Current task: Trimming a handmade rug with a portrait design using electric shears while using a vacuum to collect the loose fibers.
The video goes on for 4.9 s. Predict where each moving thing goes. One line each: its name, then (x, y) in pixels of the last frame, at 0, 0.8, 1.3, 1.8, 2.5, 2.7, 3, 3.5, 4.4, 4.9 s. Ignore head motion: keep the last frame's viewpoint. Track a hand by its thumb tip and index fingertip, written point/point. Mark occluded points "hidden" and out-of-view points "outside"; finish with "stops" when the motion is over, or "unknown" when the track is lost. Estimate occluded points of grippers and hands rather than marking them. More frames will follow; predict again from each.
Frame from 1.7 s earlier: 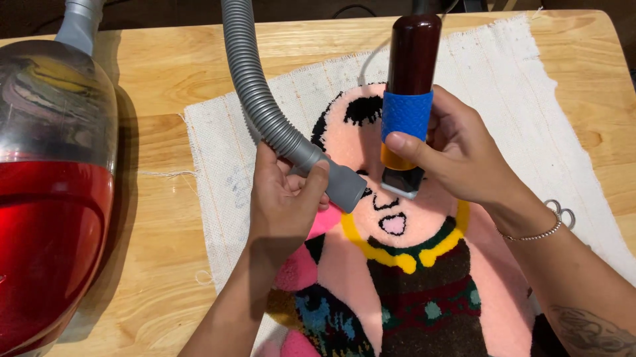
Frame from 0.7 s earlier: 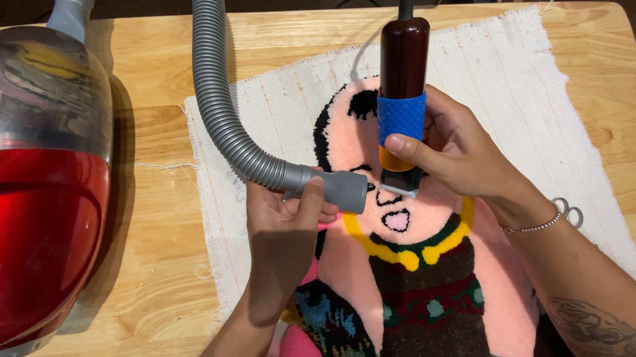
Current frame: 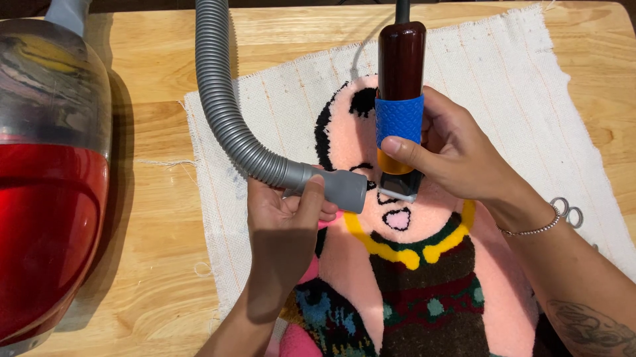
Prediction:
maroon electric shears with blue grip: (399, 111) (397, 117) (395, 120) (394, 122) (471, 92) (524, 109) (524, 154) (493, 170) (488, 173) (480, 179)
gray ribbed vacuum hose with nozzle: (230, 132) (230, 132) (230, 132) (230, 132) (253, 126) (255, 129) (251, 127) (240, 127) (230, 127) (225, 127)
left hand: (319, 180)/(303, 166) (319, 180)/(301, 166) (320, 180)/(302, 166) (319, 181)/(300, 166) (349, 186)/(328, 163) (351, 185)/(326, 161) (347, 182)/(321, 160) (327, 180)/(304, 158) (320, 177)/(294, 156) (316, 178)/(289, 156)
right hand: (387, 147)/(385, 111) (385, 151)/(382, 114) (386, 155)/(377, 116) (386, 158)/(373, 112) (449, 129)/(452, 101) (496, 139)/(496, 106) (493, 172)/(508, 142) (457, 188)/(473, 160) (452, 194)/(477, 152) (444, 200)/(470, 157)

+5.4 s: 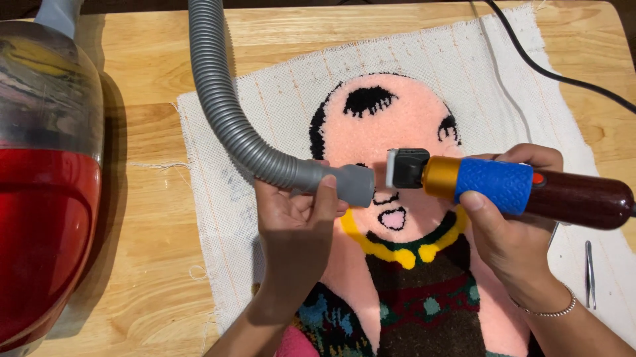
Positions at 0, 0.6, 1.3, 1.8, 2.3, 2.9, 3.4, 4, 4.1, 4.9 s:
maroon electric shears with blue grip: (511, 188) (485, 220) (473, 216) (474, 215) (467, 213) (472, 205) (479, 193) (546, 156) (542, 159) (521, 107)
gray ribbed vacuum hose with nozzle: (230, 127) (228, 124) (230, 123) (230, 125) (231, 125) (227, 124) (231, 124) (274, 112) (277, 111) (223, 106)
left hand: (330, 184)/(303, 163) (330, 180)/(304, 162) (330, 180)/(305, 161) (329, 182)/(304, 164) (330, 181)/(305, 164) (328, 180)/(303, 164) (330, 180)/(305, 162) (370, 180)/(344, 152) (371, 179)/(347, 152) (329, 164)/(302, 145)
right hand: (465, 195)/(507, 165) (436, 218)/(491, 191) (425, 217)/(479, 184) (426, 216)/(481, 185) (421, 214)/(475, 184) (431, 204)/(479, 180) (440, 193)/(479, 173) (507, 166)/(523, 154) (500, 170)/(520, 142) (477, 124)/(489, 111)

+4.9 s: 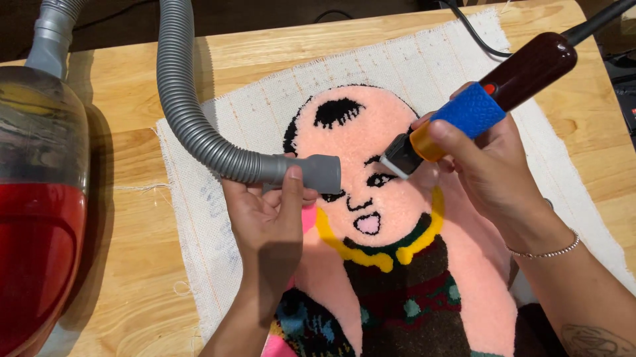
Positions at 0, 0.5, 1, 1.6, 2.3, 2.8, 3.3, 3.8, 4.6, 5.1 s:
maroon electric shears with blue grip: (476, 106) (454, 104) (446, 115) (448, 109) (433, 110) (433, 105) (423, 108) (426, 104) (418, 103) (409, 104)
gray ribbed vacuum hose with nozzle: (189, 124) (170, 133) (170, 132) (183, 135) (188, 136) (186, 134) (185, 135) (180, 134) (174, 137) (171, 137)
left hand: (296, 173)/(270, 156) (278, 178)/(252, 163) (279, 179)/(253, 165) (290, 181)/(264, 167) (292, 183)/(266, 168) (290, 184)/(263, 170) (289, 185)/(264, 168) (287, 184)/(261, 171) (282, 186)/(257, 174) (281, 187)/(256, 173)
right hand: (435, 125)/(449, 112) (418, 120)/(422, 116) (404, 131)/(418, 135) (404, 126)/(417, 128) (392, 127)/(409, 124) (392, 121)/(414, 114) (383, 126)/(402, 121) (386, 123)/(403, 119) (383, 125)/(398, 120) (374, 131)/(391, 119)

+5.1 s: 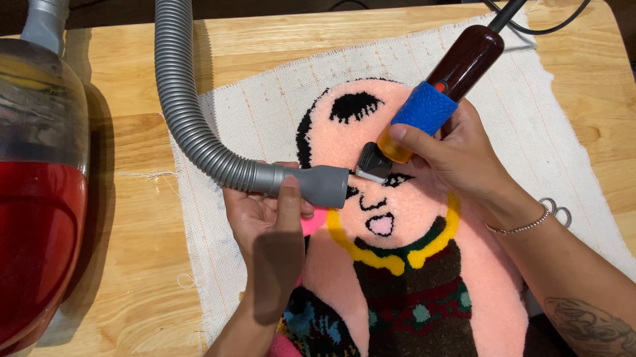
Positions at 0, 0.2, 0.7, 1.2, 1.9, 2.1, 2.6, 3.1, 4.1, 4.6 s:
maroon electric shears with blue grip: (430, 103) (424, 105) (446, 91) (433, 95) (413, 105) (421, 99) (410, 110) (411, 103) (489, 84) (538, 106)
gray ribbed vacuum hose with nozzle: (187, 126) (187, 127) (205, 122) (203, 123) (189, 126) (188, 126) (188, 126) (187, 126) (244, 116) (245, 112)
left hand: (295, 182)/(270, 167) (294, 182)/(269, 167) (313, 178)/(286, 160) (304, 185)/(279, 169) (288, 184)/(264, 169) (289, 183)/(265, 169) (289, 184)/(264, 169) (290, 184)/(264, 170) (341, 178)/(319, 155) (342, 173)/(317, 148)
right hand: (393, 129)/(410, 118) (388, 134)/(405, 120) (414, 108)/(421, 89) (402, 117)/(405, 111) (386, 136)/(386, 115) (393, 131)/(391, 106) (390, 142)/(381, 111) (393, 139)/(388, 106) (472, 109)/(465, 77) (485, 141)/(503, 101)

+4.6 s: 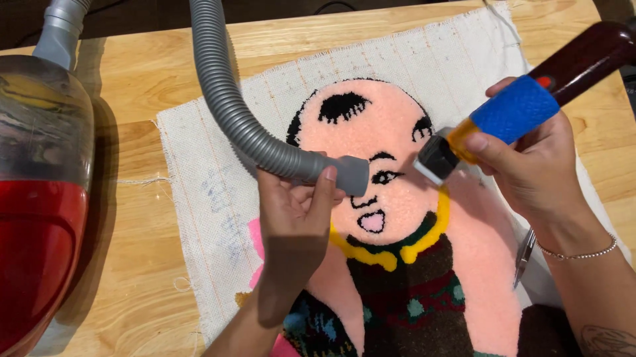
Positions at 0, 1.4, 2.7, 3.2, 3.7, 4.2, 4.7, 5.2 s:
maroon electric shears with blue grip: (523, 103) (469, 146) (477, 146) (476, 150) (464, 149) (456, 144) (489, 125) (520, 113)
gray ribbed vacuum hose with nozzle: (233, 117) (216, 113) (217, 113) (214, 112) (217, 114) (219, 113) (252, 115) (293, 103)
left hand: (331, 175)/(306, 151) (322, 178)/(291, 155) (322, 177)/(291, 153) (319, 174)/(286, 146) (319, 173)/(288, 145) (319, 173)/(287, 143) (350, 183)/(328, 158) (379, 189)/(353, 146)
right hand: (472, 139)/(489, 99) (427, 176)/(452, 142) (431, 170)/(461, 140) (429, 175)/(456, 146) (420, 180)/(436, 149) (413, 179)/(428, 142) (451, 151)/(460, 132) (495, 134)/(498, 112)

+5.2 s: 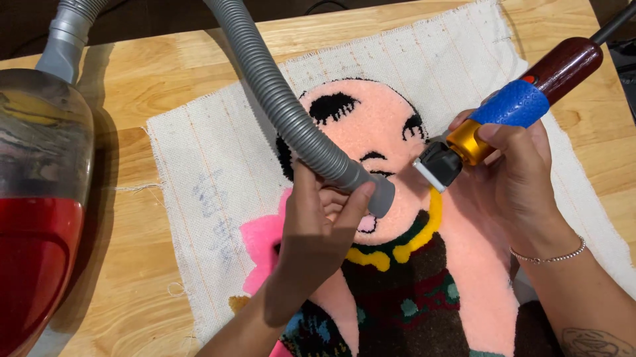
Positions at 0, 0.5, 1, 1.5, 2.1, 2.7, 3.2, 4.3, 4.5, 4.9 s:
maroon electric shears with blue grip: (511, 109) (497, 116) (474, 152) (446, 204) (452, 206) (436, 210) (499, 166) (485, 223) (481, 221) (475, 217)
gray ribbed vacuum hose with nozzle: (279, 104) (257, 92) (243, 92) (239, 92) (250, 94) (256, 93) (244, 91) (218, 105) stops
left hand: (369, 190)/(342, 146) (348, 174)/(328, 147) (288, 170)/(287, 157) (285, 178)/(287, 169) (302, 186)/(300, 170) (307, 187)/(304, 172) (338, 171)/(315, 140) (317, 170)/(299, 156) stops
right hand: (485, 132)/(489, 109) (466, 132)/(476, 114) (485, 114)/(451, 146) (424, 170)/(390, 189) (456, 158)/(416, 188) (440, 168)/(398, 171) (555, 126)/(490, 146) (438, 229)/(493, 197) (434, 229)/(487, 196) (428, 224)/(482, 190)

